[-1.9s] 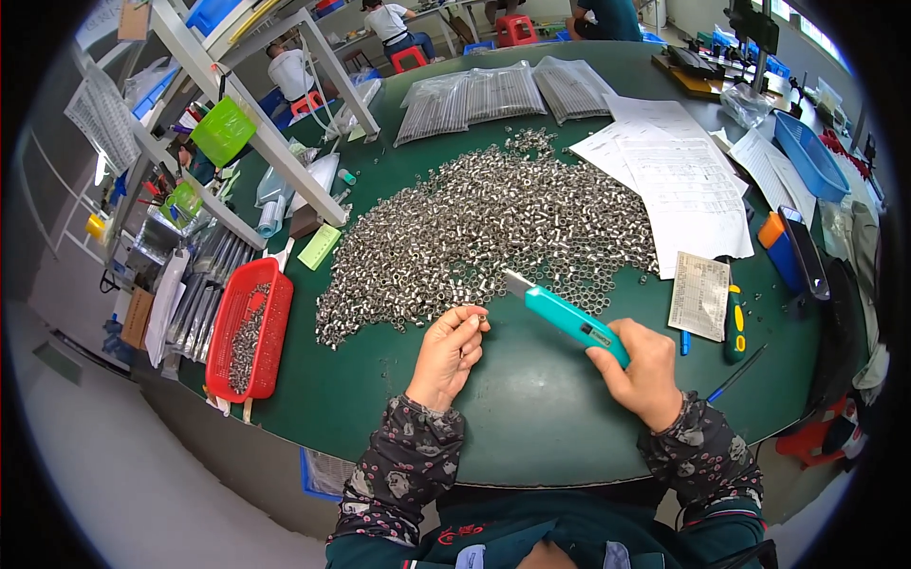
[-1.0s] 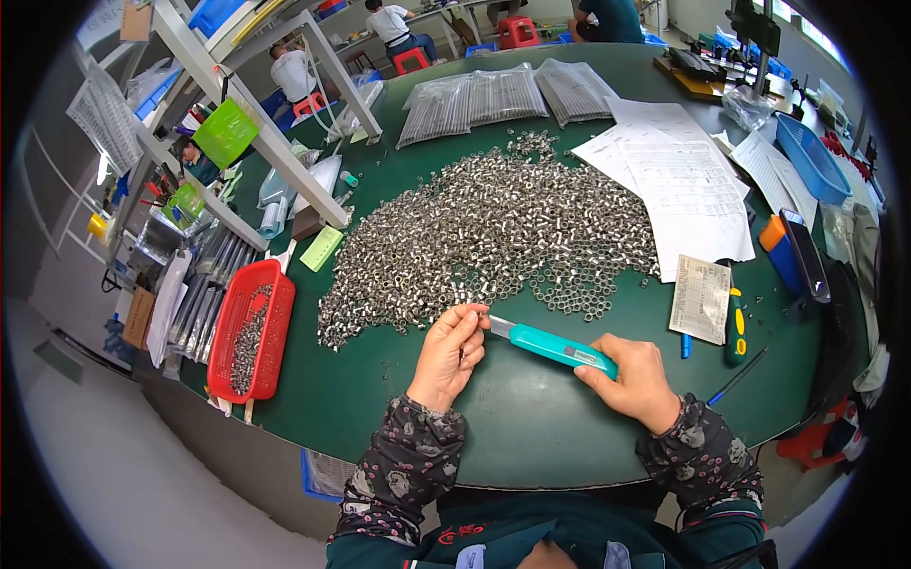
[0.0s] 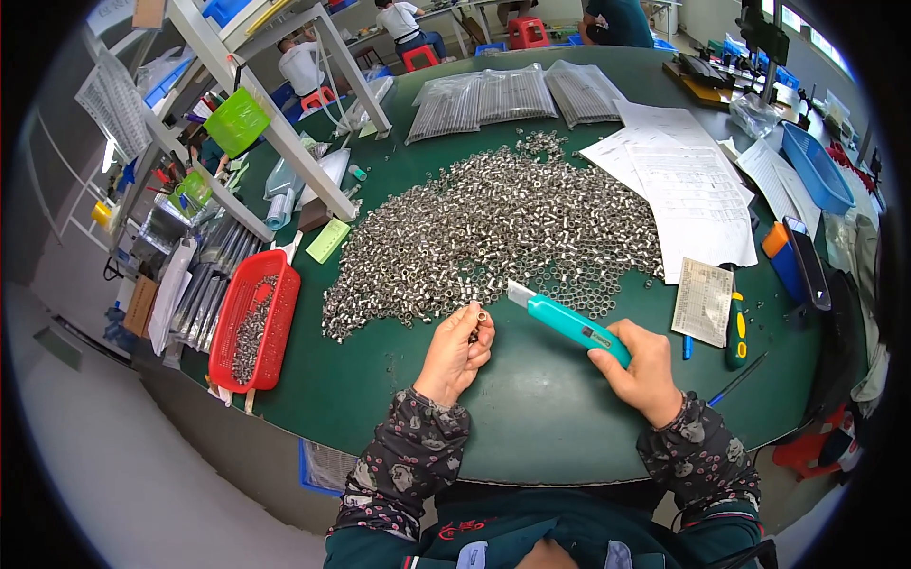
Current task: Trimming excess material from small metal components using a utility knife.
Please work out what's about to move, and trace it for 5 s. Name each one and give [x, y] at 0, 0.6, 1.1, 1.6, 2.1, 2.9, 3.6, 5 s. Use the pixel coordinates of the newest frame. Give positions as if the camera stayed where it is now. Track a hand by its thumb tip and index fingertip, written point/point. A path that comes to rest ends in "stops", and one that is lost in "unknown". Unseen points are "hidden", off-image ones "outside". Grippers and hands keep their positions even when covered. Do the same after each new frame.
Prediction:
teal utility knife: [574, 324] [575, 325] [604, 290] [604, 283] [591, 304] [565, 343] stops
small metal ring: hidden hidden hidden hidden [487, 294] [495, 308] [495, 318] [494, 327]
left hand: [471, 305]/[486, 321] [222, 285]/[233, 280] [364, 286]/[367, 274] [548, 310]/[547, 303] [483, 295]/[481, 292] [484, 307]/[492, 304] [487, 308]/[497, 315] [491, 311]/[490, 331]
right hand: [596, 352]/[608, 343] [603, 352]/[614, 344] [619, 328]/[626, 335] [618, 322]/[623, 329] [605, 339]/[615, 328] [590, 363]/[590, 346] [588, 363]/[591, 347] [592, 365]/[597, 343]

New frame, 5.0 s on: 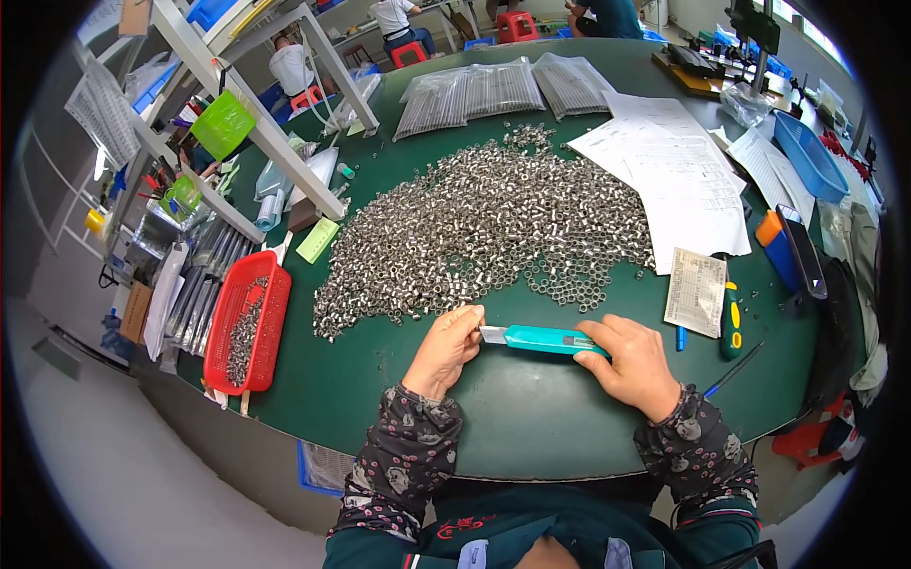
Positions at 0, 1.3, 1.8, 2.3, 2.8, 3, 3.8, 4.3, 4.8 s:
teal utility knife: [549, 340] [551, 336] [556, 327] [572, 324] [560, 330] [559, 332] [557, 335] [557, 335] [562, 322]
small metal ring: [480, 321] [481, 304] [483, 308] [472, 296] [476, 297] [478, 297] [486, 309] stops
left hand: [476, 305]/[476, 326] [476, 307]/[479, 300] [475, 307]/[481, 303] [465, 300]/[472, 296] [468, 303]/[476, 297] [470, 303]/[476, 294] [480, 309]/[484, 304] stops
right hand: [581, 356]/[585, 335] [576, 356]/[578, 346] [583, 349]/[591, 326] [601, 342]/[604, 324] [580, 356]/[586, 331] [580, 356]/[582, 335] [581, 357]/[583, 340] [580, 358]/[583, 336] [583, 355]/[591, 328]

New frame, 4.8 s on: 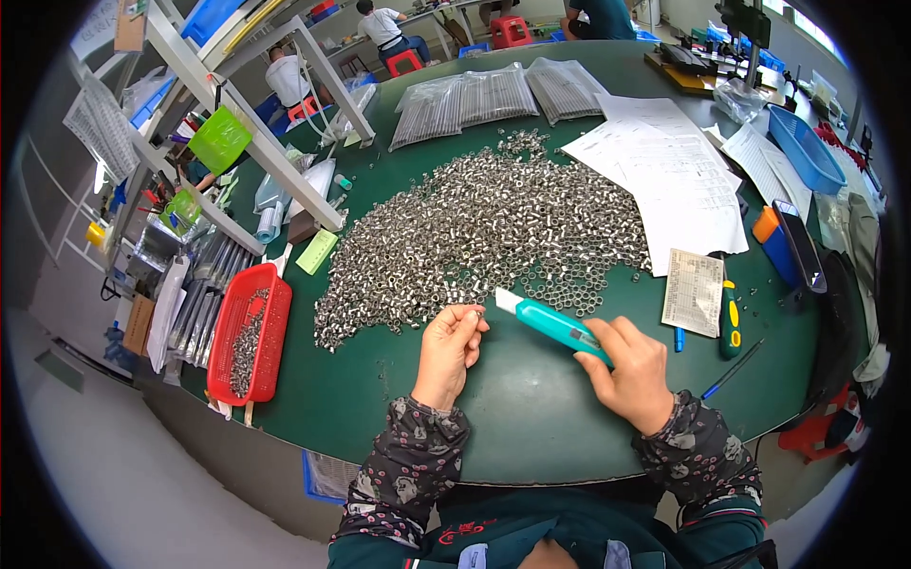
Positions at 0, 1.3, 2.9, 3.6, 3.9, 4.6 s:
teal utility knife: [561, 327] [559, 338] [556, 344] [559, 336] [568, 319] [590, 295]
left hand: [474, 313]/[481, 310] [468, 309]/[478, 306] [481, 318]/[484, 309] [474, 314]/[481, 307] [476, 316]/[483, 309] [506, 301]/[503, 302]
right hand: [582, 360]/[590, 332] [581, 361]/[586, 334] [578, 366]/[579, 344] [581, 360]/[589, 333] [588, 351]/[595, 322] [608, 328]/[619, 301]

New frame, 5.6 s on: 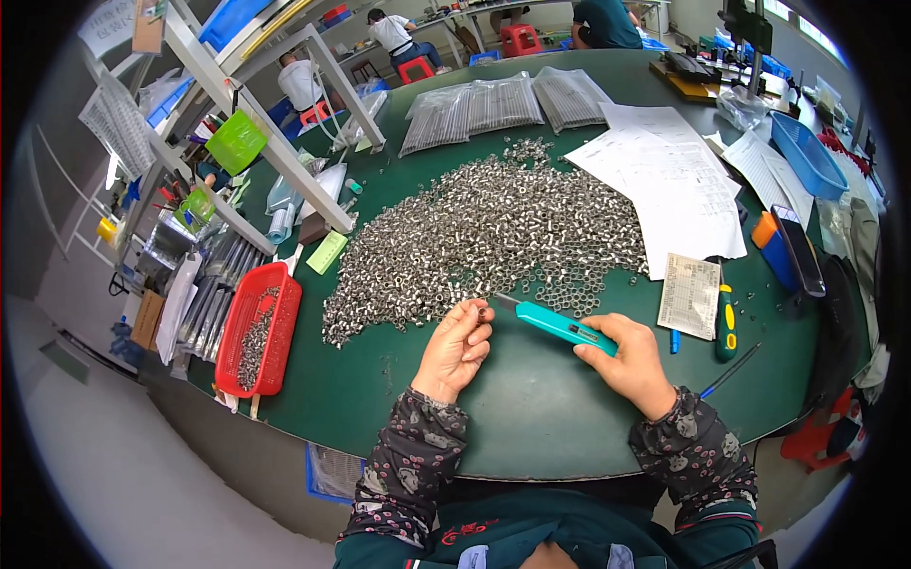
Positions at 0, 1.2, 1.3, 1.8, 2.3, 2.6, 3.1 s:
teal utility knife: [561, 326] [551, 343] [551, 343] [550, 342] [554, 346] [555, 343] [560, 334]
small metal ring: [480, 307] [482, 322] [482, 322] [481, 323] [490, 339] [493, 340] [481, 309]
left hand: [471, 307]/[480, 307] [473, 308]/[484, 319] [472, 307]/[484, 319] [474, 307]/[481, 324] [489, 324]/[484, 344] [493, 325]/[487, 344] [469, 308]/[479, 309]
right hand: [581, 349]/[588, 324] [575, 361]/[578, 337] [575, 361]/[578, 337] [576, 360]/[579, 335] [590, 357]/[589, 330] [599, 351]/[591, 325] [584, 357]/[587, 329]

